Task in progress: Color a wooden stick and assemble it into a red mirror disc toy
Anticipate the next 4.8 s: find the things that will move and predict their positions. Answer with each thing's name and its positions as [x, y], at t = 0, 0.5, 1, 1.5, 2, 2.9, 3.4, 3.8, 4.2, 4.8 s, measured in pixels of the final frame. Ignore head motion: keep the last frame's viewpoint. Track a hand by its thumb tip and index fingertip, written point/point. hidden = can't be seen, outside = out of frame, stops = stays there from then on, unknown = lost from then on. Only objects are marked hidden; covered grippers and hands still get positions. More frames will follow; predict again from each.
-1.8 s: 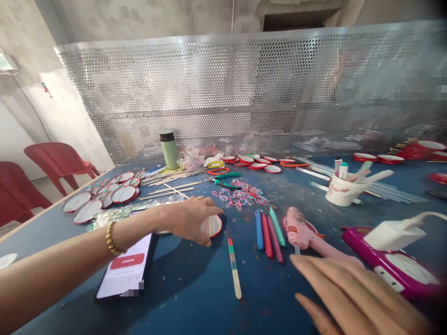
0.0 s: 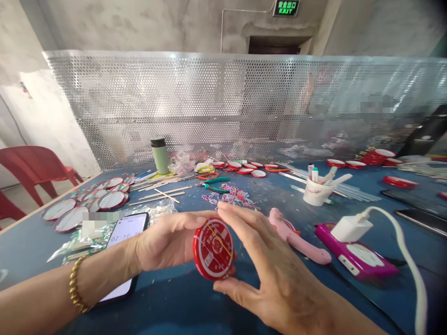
red round lid disc with rubber bands: [214, 249] [232, 257] [223, 282] [230, 324] [230, 306] [227, 296] stops
left hand: [209, 224]/[237, 220] [206, 269]/[224, 244] [219, 266]/[212, 277] [218, 317]/outside [210, 291]/[198, 324] [204, 281]/[196, 309] [199, 289]/[192, 312] [197, 298]/[194, 313] [195, 295]/[191, 311] [196, 300]/[193, 318]
right hand: [219, 270]/[220, 215] [219, 286]/[220, 237] [234, 270]/[233, 267] [239, 293]/[238, 306] [242, 278]/[236, 292] [238, 269]/[245, 294] [236, 269]/[242, 295] [235, 268]/[242, 295] [234, 268]/[239, 292] [234, 268]/[236, 289]

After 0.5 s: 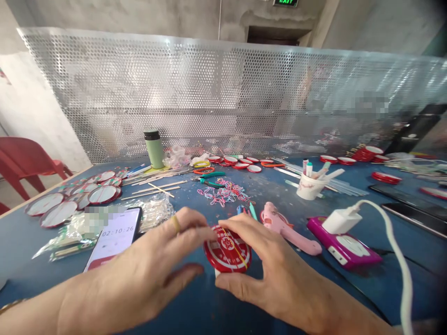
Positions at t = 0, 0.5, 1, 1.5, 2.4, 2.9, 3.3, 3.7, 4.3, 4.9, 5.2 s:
red round lid disc with rubber bands: [228, 249] [218, 274] [225, 313] [224, 297] [222, 287] [222, 289] [223, 290] [223, 290] stops
left hand: [201, 262]/[220, 237] [215, 259]/[207, 270] [212, 307]/outside [205, 283]/[193, 314] [200, 273]/[191, 300] [194, 281]/[187, 303] [192, 289]/[189, 304] [190, 287]/[186, 302] [191, 292]/[188, 309] [186, 297]/[182, 311] [187, 292]/[187, 301]
right hand: [214, 278]/[216, 231] [230, 262]/[229, 260] [234, 284]/[233, 296] [237, 270]/[231, 283] [233, 260]/[239, 284] [231, 261]/[236, 286] [230, 260]/[236, 285] [230, 260]/[233, 283] [229, 260]/[231, 280] [233, 260]/[230, 278] [232, 262]/[230, 282]

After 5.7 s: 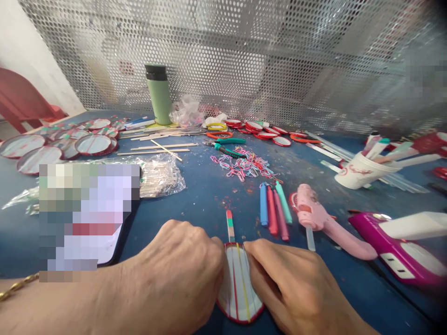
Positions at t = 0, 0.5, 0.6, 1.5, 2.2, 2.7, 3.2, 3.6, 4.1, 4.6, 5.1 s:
left hand: [197, 268]/[197, 279] [196, 274]/[198, 285] [196, 274]/[198, 284] [202, 268]/[197, 280] [201, 272]/[198, 282] [200, 273]/[201, 282] [197, 274]/[203, 284] [198, 277]/[202, 285] [196, 274]/[198, 283] [199, 278]/[199, 287] [197, 271]/[200, 281]

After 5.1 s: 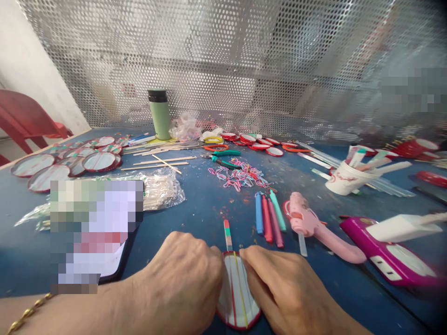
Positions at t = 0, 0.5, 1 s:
right hand: [255, 264]/[253, 288] [252, 261]/[251, 282] [249, 259]/[247, 277]

